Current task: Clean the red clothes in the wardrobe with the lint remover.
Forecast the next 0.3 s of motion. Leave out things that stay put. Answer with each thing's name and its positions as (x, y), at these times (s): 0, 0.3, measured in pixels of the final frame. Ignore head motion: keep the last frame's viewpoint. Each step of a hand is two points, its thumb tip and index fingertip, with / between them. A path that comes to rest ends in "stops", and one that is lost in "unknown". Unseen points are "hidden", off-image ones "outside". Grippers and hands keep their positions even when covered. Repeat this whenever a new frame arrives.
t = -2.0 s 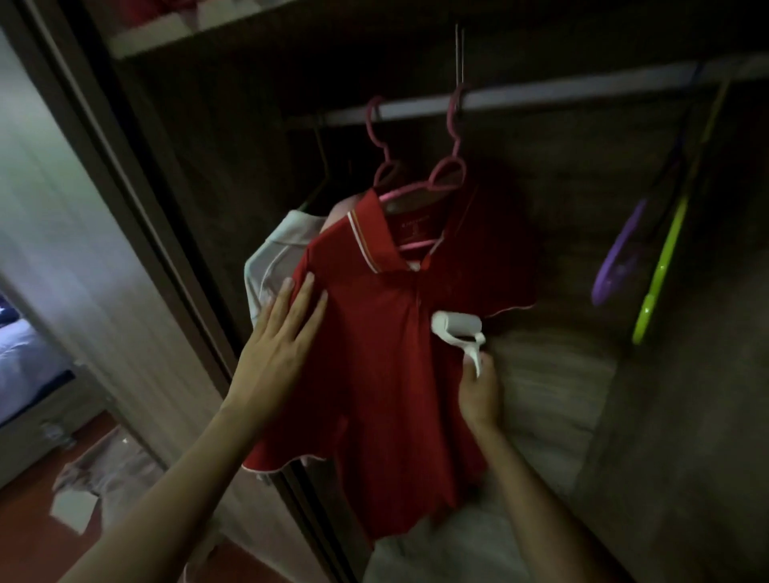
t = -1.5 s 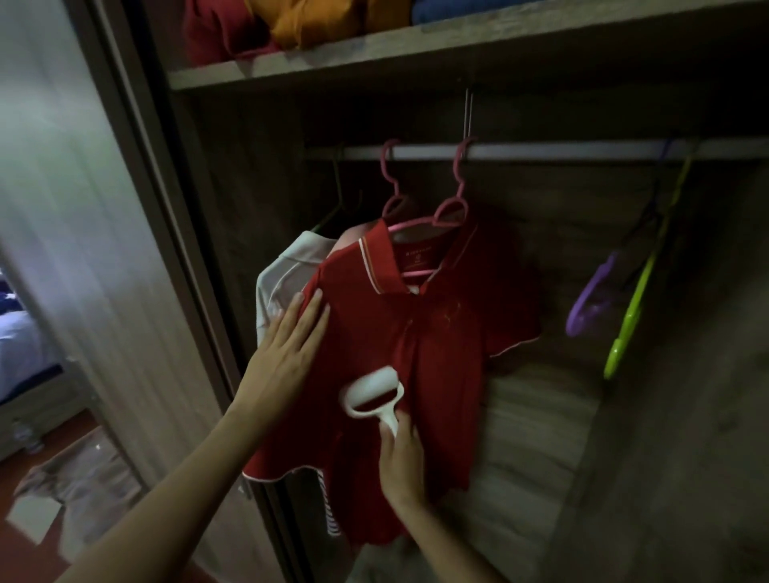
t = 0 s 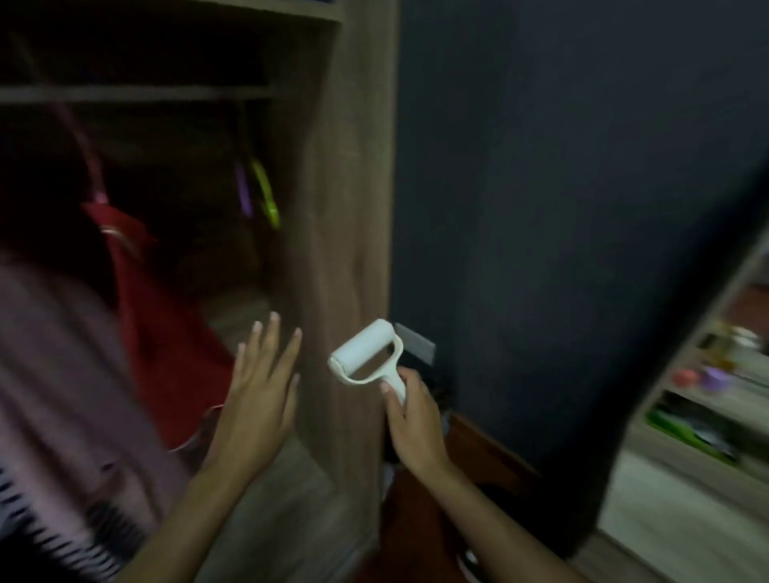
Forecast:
white lint roller: (369, 357) (548, 410)
left hand: (293, 377)/(295, 336) (483, 407)/(476, 373)
right hand: (385, 384)/(388, 374) (568, 443)/(570, 435)

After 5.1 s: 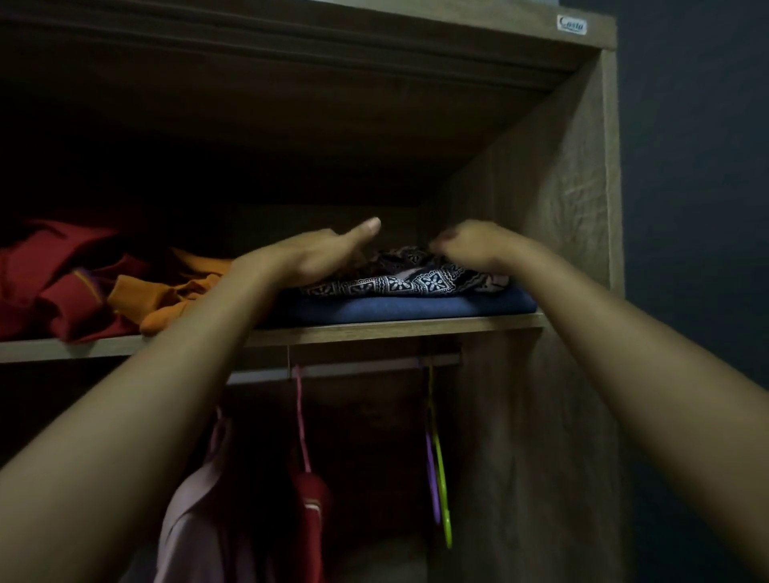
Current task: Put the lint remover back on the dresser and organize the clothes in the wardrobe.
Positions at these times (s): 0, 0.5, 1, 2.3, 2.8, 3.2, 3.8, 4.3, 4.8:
folded black and white patterned garment: (402, 275) (401, 276) (397, 280) (412, 290) stops
orange t-shirt: (166, 295) (166, 295) (166, 295) (185, 286) (227, 493) outside outside outside outside
red polo shirt with yellow and blue trim: (60, 282) (60, 282) (60, 282) (48, 259) (47, 294) stops
left hand: (383, 224)/(364, 266) (369, 276)/(355, 289) (369, 276)/(364, 279) (104, 287)/(109, 259) (188, 488)/(208, 418) outside (230, 517)/(244, 556) (284, 510)/(315, 518) outside
right hand: (432, 249)/(437, 258) (442, 262)/(447, 259) (432, 265)/(430, 269) (216, 310)/(225, 276) (277, 487)/(276, 459) (318, 573)/(301, 577) outside outside/(281, 572) (338, 477)/(339, 473)

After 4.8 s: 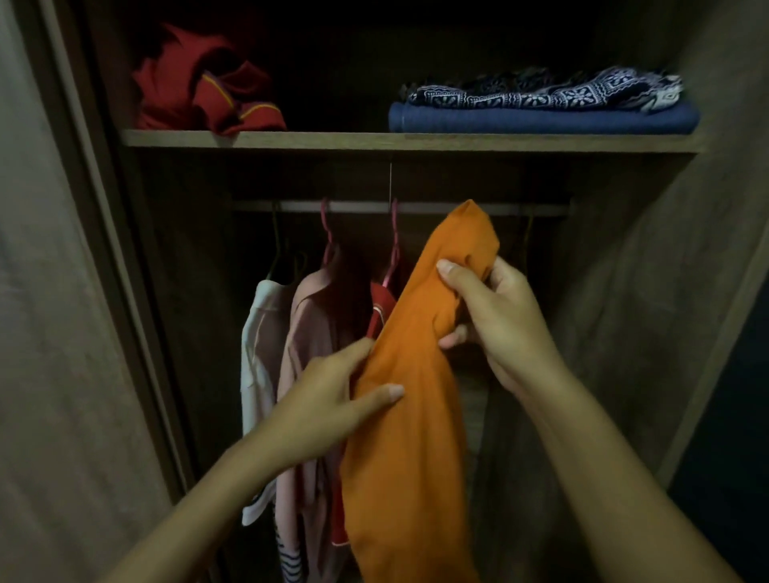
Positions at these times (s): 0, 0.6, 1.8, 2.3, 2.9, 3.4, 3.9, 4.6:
orange t-shirt: (411, 415) (409, 422) (337, 393) (341, 413) (339, 432) (319, 434) (289, 450) (262, 467)
purple plastic hanger: hidden hidden (482, 299) (471, 336) (404, 385) (377, 399) (485, 235) (393, 218)
left hand: (409, 384)/(406, 363) (348, 270)/(356, 291) (345, 270)/(347, 295) (361, 281)/(362, 306) (374, 298)/(373, 322) (329, 302)/(338, 326) (329, 319)/(334, 348) (313, 318)/(331, 333)
right hand: (443, 262)/(444, 260) (484, 294)/(485, 285) (486, 250)/(498, 242) (447, 308)/(437, 306) (387, 322)/(403, 296) (399, 302)/(414, 337) (492, 221)/(462, 259) (436, 238)/(401, 275)

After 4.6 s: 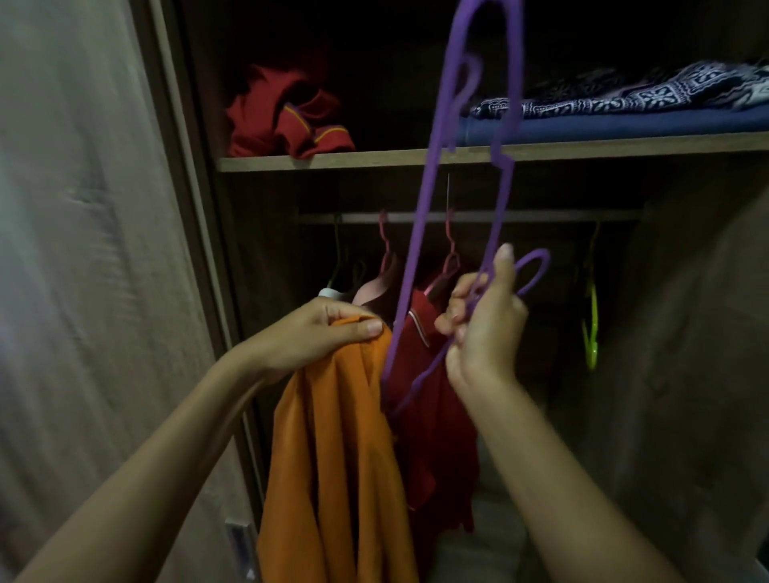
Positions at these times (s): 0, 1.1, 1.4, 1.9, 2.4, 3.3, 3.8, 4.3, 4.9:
orange t-shirt: (336, 463) (355, 472) (365, 457) (395, 475) (449, 470) (492, 421) (481, 422) (498, 422) (498, 390)
purple plastic hanger: (457, 228) (409, 273) (423, 330) (433, 357) (470, 314) (497, 247) (503, 271) (514, 266) (514, 266)
left hand: (380, 324)/(396, 339) (361, 285)/(371, 313) (307, 276)/(323, 303) (392, 307)/(385, 327) (378, 358)/(372, 390) (423, 331)/(412, 287) (424, 364)/(417, 308) (423, 381)/(418, 324) (297, 70)/(253, 8)
right hand: (501, 247)/(467, 285) (471, 278)/(432, 313) (477, 324)/(462, 355) (434, 339)/(451, 363) (472, 278)/(476, 309) (486, 276)/(479, 291) (496, 320)/(504, 299) (518, 441)/(525, 409) (349, 78)/(354, 41)

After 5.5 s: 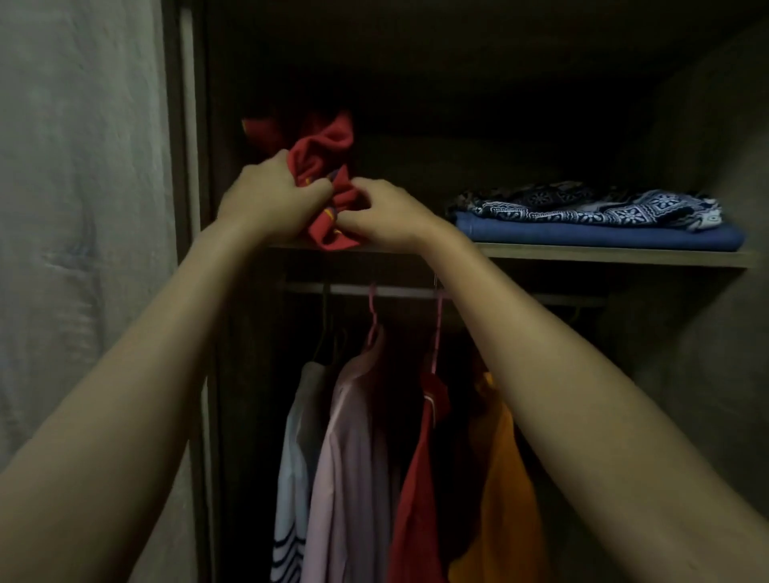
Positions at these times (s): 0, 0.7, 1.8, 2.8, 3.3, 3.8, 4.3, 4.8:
red polo shirt with yellow and blue trim: (315, 174) (358, 534) outside outside (391, 547) (390, 576) outside outside
lime green plastic hanger: (600, 401) (600, 401) (600, 401) (586, 349) (559, 401) (579, 429) (488, 485) (488, 392)
left hand: (328, 178)/(309, 179) (359, 368)/(371, 379) (433, 460)/(406, 438) (413, 379)/(412, 413) (388, 382)/(387, 398) (394, 380)/(395, 397) (389, 396)/(384, 423) (391, 407)/(382, 450)
right hand: (333, 220)/(330, 209) (383, 399)/(372, 371) (517, 475)/(502, 480) (571, 389)/(593, 363) (557, 381)/(551, 382) (562, 363)/(560, 382) (516, 395)/(532, 415) (596, 397)/(564, 429)

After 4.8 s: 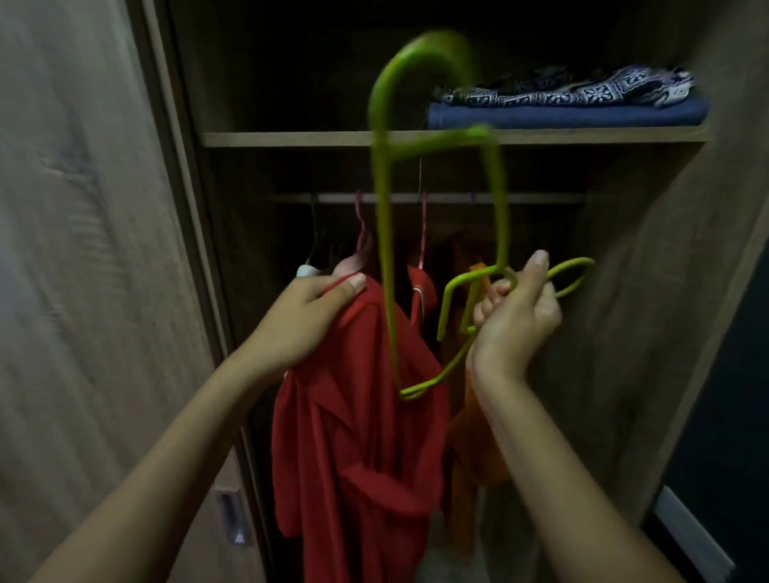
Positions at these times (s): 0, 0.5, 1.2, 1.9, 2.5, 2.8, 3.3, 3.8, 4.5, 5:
orange t-shirt: (472, 439) (472, 439) (472, 439) (494, 398) (446, 412) (454, 429) (460, 382) (440, 393) stops
red polo shirt with yellow and blue trim: (357, 433) (369, 447) (447, 456) (595, 438) (517, 383) (512, 396) (511, 382) (516, 394) stops
lime green plastic hanger: (451, 264) (419, 375) (502, 339) (578, 252) (526, 227) stops
wooden sliding wardrobe door: (90, 301) (90, 301) (90, 301) (90, 301) (90, 301) (90, 301) (90, 301) (90, 301) outside (2, 381)
left hand: (364, 275)/(361, 314) (324, 271)/(329, 286) (403, 351)/(387, 375) (532, 303)/(520, 281) (450, 348)/(470, 280) (455, 368)/(445, 302) (449, 447)/(461, 447) (391, 465)/(386, 416) (189, 405)/(171, 346) (248, 406)/(227, 347)
right hand: (538, 258)/(508, 284) (432, 335)/(439, 362) (506, 300)/(535, 281) (566, 323)/(549, 295) (523, 268)/(512, 265) (530, 325)/(528, 295) (545, 462)/(528, 454) (491, 464)/(525, 434) (227, 503)/(274, 462) (218, 505)/(270, 461)

